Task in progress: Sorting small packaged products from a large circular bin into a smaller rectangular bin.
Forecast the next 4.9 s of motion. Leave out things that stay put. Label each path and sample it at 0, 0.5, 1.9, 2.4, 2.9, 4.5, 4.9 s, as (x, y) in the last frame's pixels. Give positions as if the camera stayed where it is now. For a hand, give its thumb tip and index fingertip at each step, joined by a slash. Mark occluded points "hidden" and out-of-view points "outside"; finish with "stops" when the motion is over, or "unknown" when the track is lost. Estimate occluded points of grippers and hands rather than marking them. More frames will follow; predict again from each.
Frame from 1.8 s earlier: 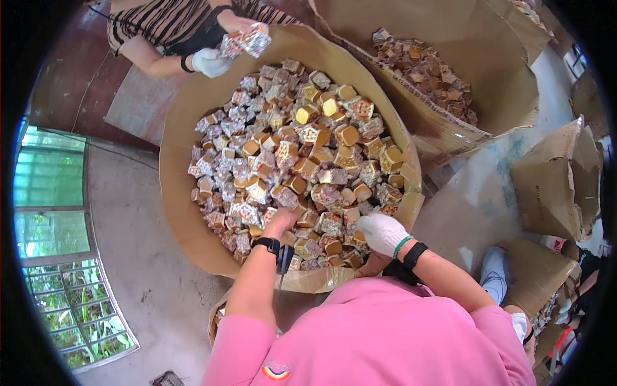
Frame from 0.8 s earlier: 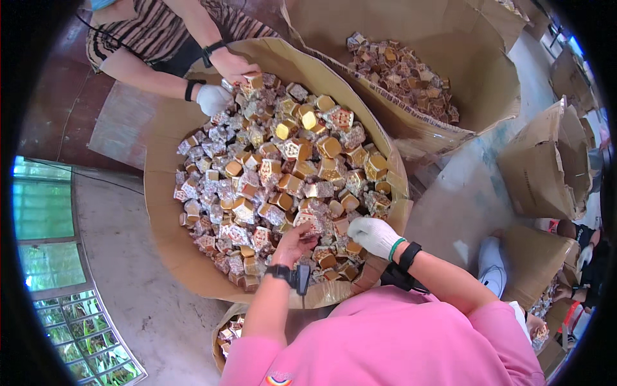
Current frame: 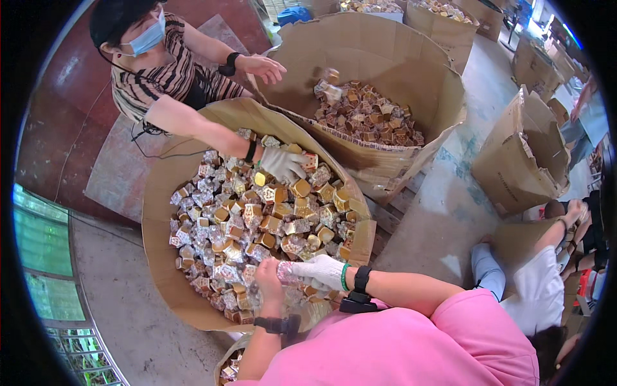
foil-wrapped gingerbread house ornament: (288, 273) (272, 276) (288, 288) (278, 298) (273, 282) hidden hidden
foil-wrapped gingerbread house ornament: hidden hidden (289, 258) (273, 266) (276, 255) (275, 255) (284, 201)
left hand: (272, 259)/(277, 262) (258, 271)/(265, 266) (281, 267)/(276, 250) (271, 276)/(264, 258) (268, 262)/(258, 241) (278, 234)/(289, 237) (290, 221)/(300, 223)
right hand: (292, 268)/(307, 281) (317, 233)/(321, 237) (328, 245)/(327, 249) (295, 262)/(296, 266) (299, 251)/(302, 259) (299, 235)/(303, 253) (315, 235)/(318, 247)

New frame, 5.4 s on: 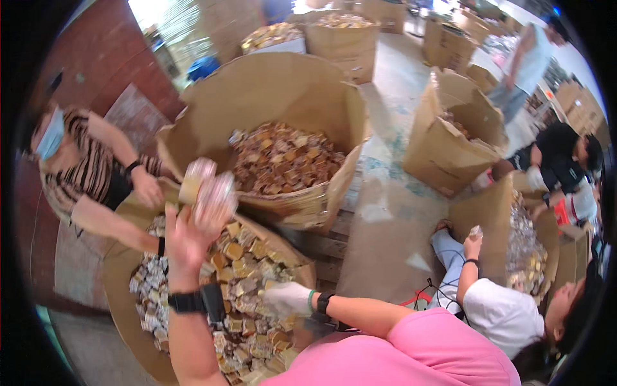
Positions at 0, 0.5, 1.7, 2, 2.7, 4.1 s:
left hand: (174, 214)/(195, 206) (228, 324)/(231, 326) (265, 342)/(256, 349) (263, 353)/(260, 347) (269, 359)/(263, 343) (237, 331)/(251, 327)
right hand: (264, 295)/(269, 304) (269, 303)/(268, 289) (289, 302)/(294, 298) (289, 301)/(294, 297) (294, 300)/(298, 296) (246, 323)/(241, 318)

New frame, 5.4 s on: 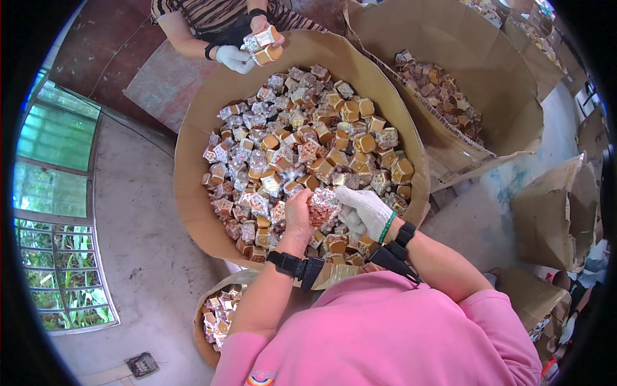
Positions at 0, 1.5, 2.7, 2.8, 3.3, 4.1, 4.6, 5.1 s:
foil-wrapped gingerbread house ornament: (323, 207) hidden (315, 183) (311, 184) (310, 211) hidden hidden hidden
left hand: (310, 189)/(312, 193) (328, 194)/(322, 197) (289, 175)/(294, 183) (288, 180)/(293, 184) (294, 198)/(306, 195) (308, 226)/(305, 230) (346, 252)/(332, 248) (340, 255)/(342, 251)
right hand: (339, 191)/(347, 212) (321, 271)/(313, 265) (309, 252)/(311, 259) (316, 249)/(316, 258) (365, 225)/(363, 223) (373, 213)/(371, 219) stops

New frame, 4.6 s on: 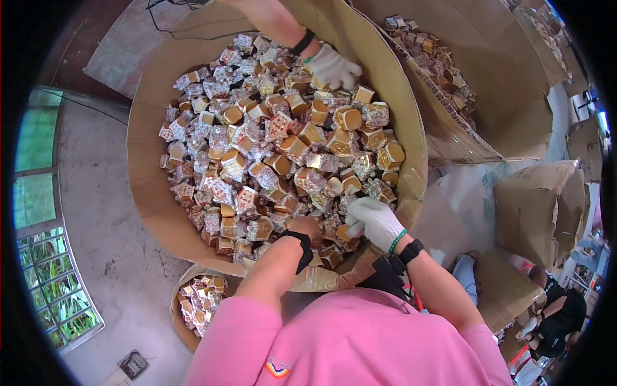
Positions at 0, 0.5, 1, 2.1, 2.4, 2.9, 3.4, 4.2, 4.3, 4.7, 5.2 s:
foil-wrapped gingerbread house ornament: hidden hidden hidden (296, 208) (291, 228) (328, 160) hidden hidden hidden hidden hidden
left hand: (323, 240)/(308, 233) (317, 243)/(319, 237) (315, 241)/(318, 231) (291, 184)/(296, 188) (297, 202)/(301, 208) (301, 146)/(315, 144) (238, 187)/(241, 187) (257, 220)/(250, 214) (244, 224)/(231, 220) (215, 213)/(202, 208) (226, 217)/(208, 204)
right hand: (356, 206)/(351, 210) (353, 207)/(349, 212) (354, 207)/(349, 212) (308, 232)/(326, 221) (305, 253)/(315, 242) (346, 221)/(347, 220) (333, 227)/(332, 222) (366, 223)/(369, 222) (357, 225)/(360, 225) stops

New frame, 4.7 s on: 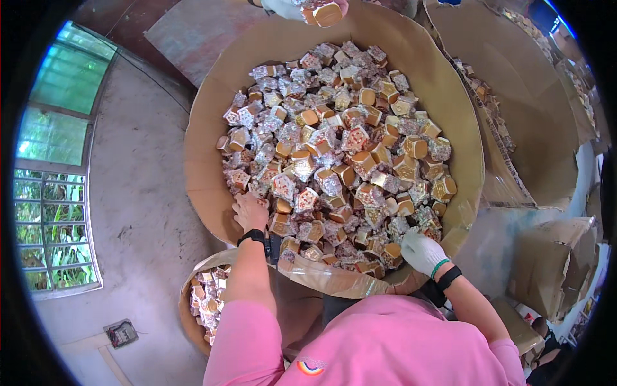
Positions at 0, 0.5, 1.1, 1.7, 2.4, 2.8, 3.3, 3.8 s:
foil-wrapped gingerbread house ornament: hidden hidden (319, 199) (343, 209) (374, 177) (519, 130) hidden hidden
left hand: (261, 207)/(248, 198) (269, 214)/(253, 197) (312, 196)/(319, 197) (338, 193)/(340, 197) (376, 155)/(386, 160) (336, 144)/(334, 145) (281, 181)/(268, 183) (301, 167)/(295, 164)
right hand: (405, 247)/(408, 247) (406, 245)/(408, 245) (344, 243)/(360, 237) (352, 247)/(367, 242) (386, 247)/(391, 247) (402, 242)/(397, 235) (401, 250)/(398, 245) (397, 240)/(399, 246)

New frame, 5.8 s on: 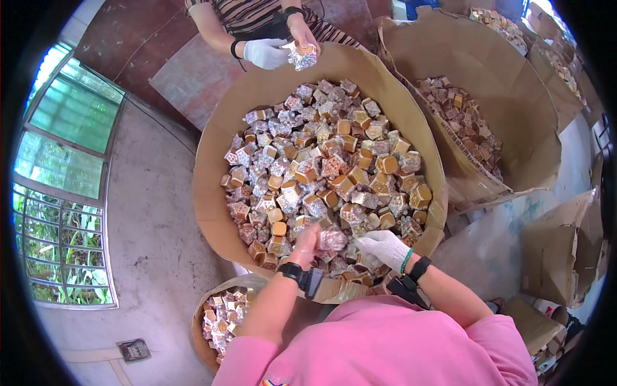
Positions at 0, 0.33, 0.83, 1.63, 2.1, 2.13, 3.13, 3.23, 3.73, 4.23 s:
foil-wrapped gingerbread house ornament: (332, 240) (357, 182) hidden hidden hidden hidden hidden hidden hidden hidden
left hand: (319, 226)/(323, 231) (338, 164)/(343, 169) (292, 226)/(291, 230) (301, 293)/(296, 298) (305, 299)/(299, 304) (305, 300)/(300, 304) (307, 299)/(300, 305) (308, 297)/(301, 302) (309, 291)/(303, 296) (314, 287)/(311, 290)
right hand: (359, 241)/(363, 252) (380, 242)/(382, 252) (428, 208)/(425, 214) (304, 255)/(307, 247) (281, 268)/(281, 259) (283, 269)/(281, 261) (289, 172)/(305, 166) (293, 193)/(311, 181) (320, 253)/(329, 242) (315, 260)/(307, 252)

